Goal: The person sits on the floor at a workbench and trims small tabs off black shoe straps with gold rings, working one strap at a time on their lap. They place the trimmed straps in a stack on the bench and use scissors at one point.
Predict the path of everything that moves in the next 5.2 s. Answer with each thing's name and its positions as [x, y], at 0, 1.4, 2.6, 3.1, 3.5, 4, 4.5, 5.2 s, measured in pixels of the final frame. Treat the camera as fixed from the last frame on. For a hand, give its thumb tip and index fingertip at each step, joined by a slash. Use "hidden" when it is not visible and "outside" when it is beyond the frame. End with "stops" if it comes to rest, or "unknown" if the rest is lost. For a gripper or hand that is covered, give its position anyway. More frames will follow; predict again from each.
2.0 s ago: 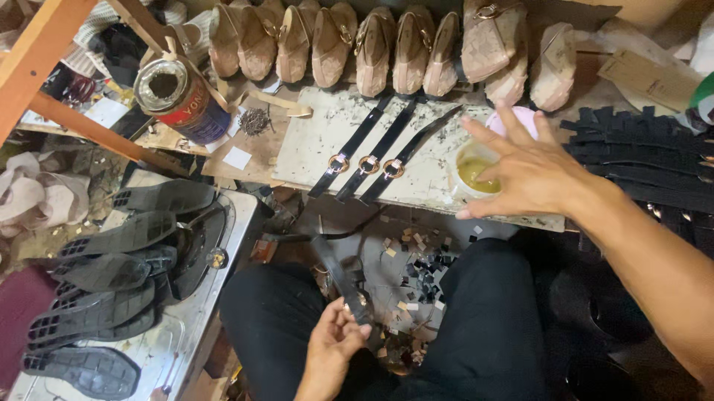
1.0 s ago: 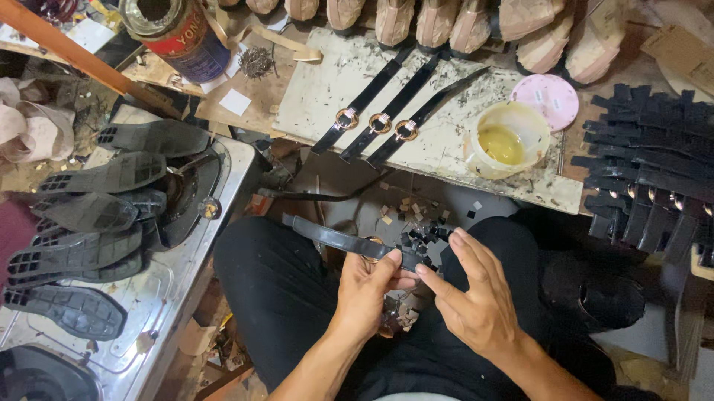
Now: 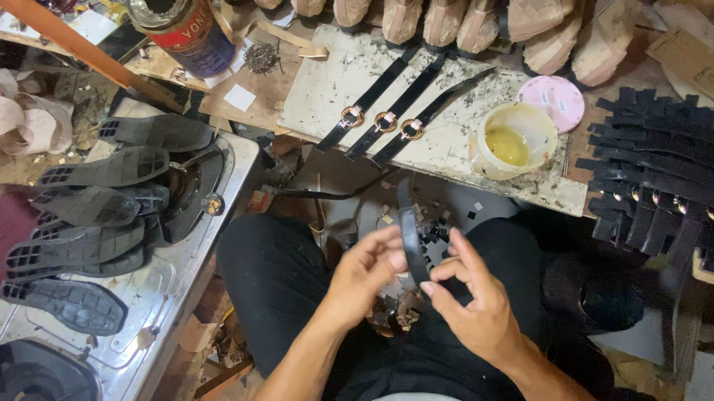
black strap with gold ring: [413, 245] [427, 283] outside [700, 249] [702, 246] [686, 216] stops
black strap with gold ring: [427, 114] [427, 114] [427, 114] [427, 114] [427, 114] [427, 114] [428, 112] [383, 263]
left hand: [403, 257]/[405, 230] [413, 285]/[426, 251] [364, 271]/[357, 242] [369, 283]/[371, 261] [374, 281]/[375, 263] [397, 240]/[392, 221] [413, 143]/[397, 136] [401, 296]/[399, 282]
right hand: [426, 288]/[453, 233] [453, 270]/[435, 249] [694, 295]/outside outside outside outside [600, 292]/[619, 255] [471, 197]/[485, 144]

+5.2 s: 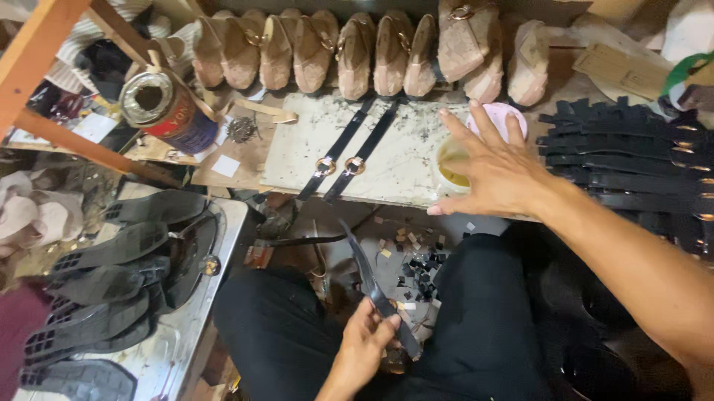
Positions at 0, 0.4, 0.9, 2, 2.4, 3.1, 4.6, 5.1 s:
black strap with gold ring: [374, 292] [328, 300] [342, 272] [394, 271] [377, 298] [392, 313] [439, 261] [608, 165]
left hand: [396, 322]/[393, 309] [364, 320]/[363, 310] [380, 277]/[382, 271] [418, 328]/[416, 294] [365, 260]/[370, 253] [399, 291]/[406, 269] [352, 288]/[353, 268] [388, 310]/[388, 294]
right hand: [436, 216]/[442, 166] [469, 174]/[478, 157] [429, 317]/[416, 278] [417, 305]/[420, 260] [400, 327]/[401, 275] [427, 286]/[403, 268] [479, 313]/[482, 267] [649, 178]/[707, 131]

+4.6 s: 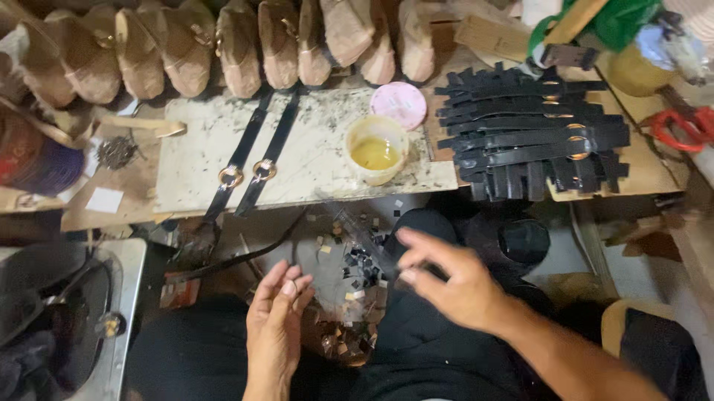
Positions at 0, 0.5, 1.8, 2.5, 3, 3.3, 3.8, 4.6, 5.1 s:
black strap with gold ring: [363, 236] [485, 120] stops
black strap with gold ring: [272, 153] [272, 153] [266, 210] [321, 289] [326, 297] [326, 306] [341, 313] [334, 276] [301, 284]
left hand: [287, 286]/[285, 266] [330, 297]/[328, 281] [279, 272]/[257, 251] [322, 272]/[323, 270] [328, 280]/[331, 260] [332, 292]/[336, 268] [344, 305]/[347, 280] [335, 305]/[330, 280] [304, 274]/[311, 269]
right hand: [408, 274]/[402, 232] [517, 124]/[548, 77] [269, 258]/[235, 232] [361, 179]/[369, 143] [375, 265]/[353, 235] [355, 276]/[329, 261] [366, 257]/[337, 254] [357, 305]/[354, 249] [356, 297]/[344, 268]

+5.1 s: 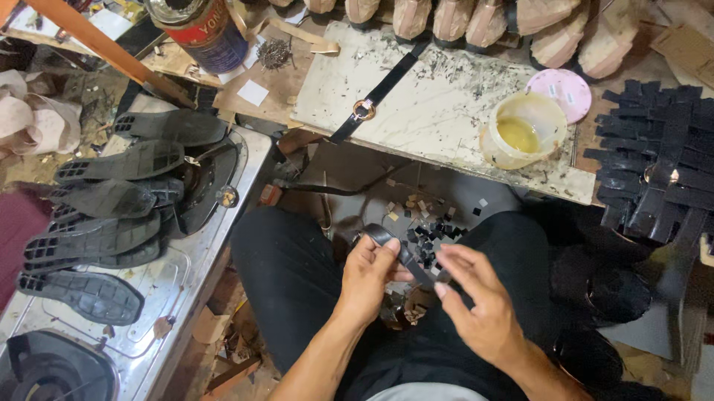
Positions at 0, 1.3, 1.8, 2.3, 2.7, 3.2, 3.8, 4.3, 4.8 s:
black strap with gold ring: [396, 251] [388, 245] [436, 300] [563, 240] [695, 188] stops
black strap with gold ring: [378, 95] [378, 95] [378, 95] [378, 95] [378, 95] [377, 95] [372, 241] [378, 315] [410, 321]
left hand: [394, 242]/[401, 240] [392, 243]/[398, 236] [422, 318]/[419, 307] [370, 253]/[363, 221] [367, 245]/[362, 228] [344, 152]/[346, 116] [373, 250]/[370, 230] [376, 282]/[379, 267] [422, 280]/[427, 260]
right hand: [442, 285]/[442, 254] [446, 295]/[426, 266] [457, 302]/[434, 269] [591, 268]/[605, 220] outside [546, 266]/[549, 234] [519, 195]/[531, 152] [514, 181]/[540, 167] [449, 283]/[429, 259]

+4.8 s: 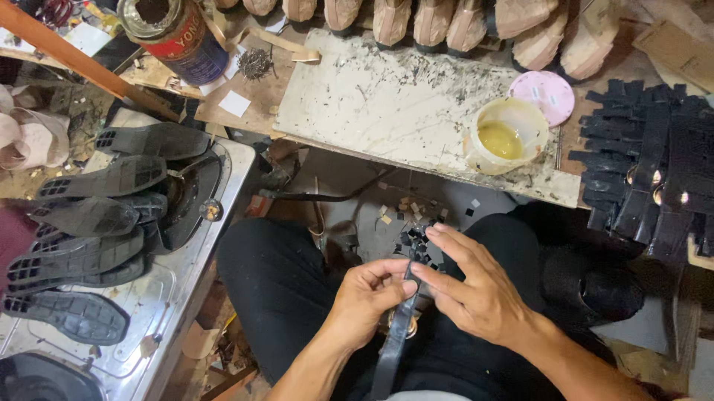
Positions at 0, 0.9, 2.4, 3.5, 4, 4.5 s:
black strap with gold ring: [398, 329] [397, 323] [376, 255] [423, 332] [584, 247] outside
left hand: [409, 287]/[414, 266] [402, 293]/[407, 268] [381, 257]/[381, 244] [391, 319]/[405, 307] [377, 279]/[373, 232] [378, 268]/[376, 246]
right hand: [436, 289]/[413, 266] [454, 275]/[438, 253] [426, 301]/[409, 275] [454, 343]/[430, 301] [630, 277]/[648, 243] [589, 166]/[613, 117]

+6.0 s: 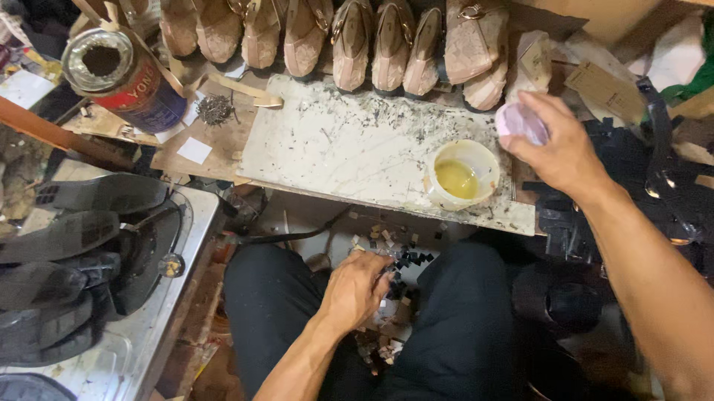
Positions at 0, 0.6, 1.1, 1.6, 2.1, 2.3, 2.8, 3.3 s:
translucent plastic glue tub: [463, 175] [444, 181] [437, 180] [380, 268] [366, 246] [378, 250] [458, 155] [457, 162]
round pink lid: [520, 125] [459, 175] [446, 172] [395, 263] [376, 231] [394, 233] [469, 140] [466, 143]
left hand: [387, 279]/[389, 262] [393, 279]/[395, 267] [411, 264]/[407, 244] [356, 226]/[385, 226] [344, 234]/[351, 219] [361, 242]/[357, 217] [326, 221]/[344, 204] [363, 242]/[370, 224]
right hand: [503, 143]/[520, 95] [454, 207]/[440, 151] [432, 200]/[419, 146] [379, 315]/[362, 258] [371, 233]/[372, 199] [388, 228]/[392, 193] [452, 143]/[487, 85] [447, 181]/[457, 174]

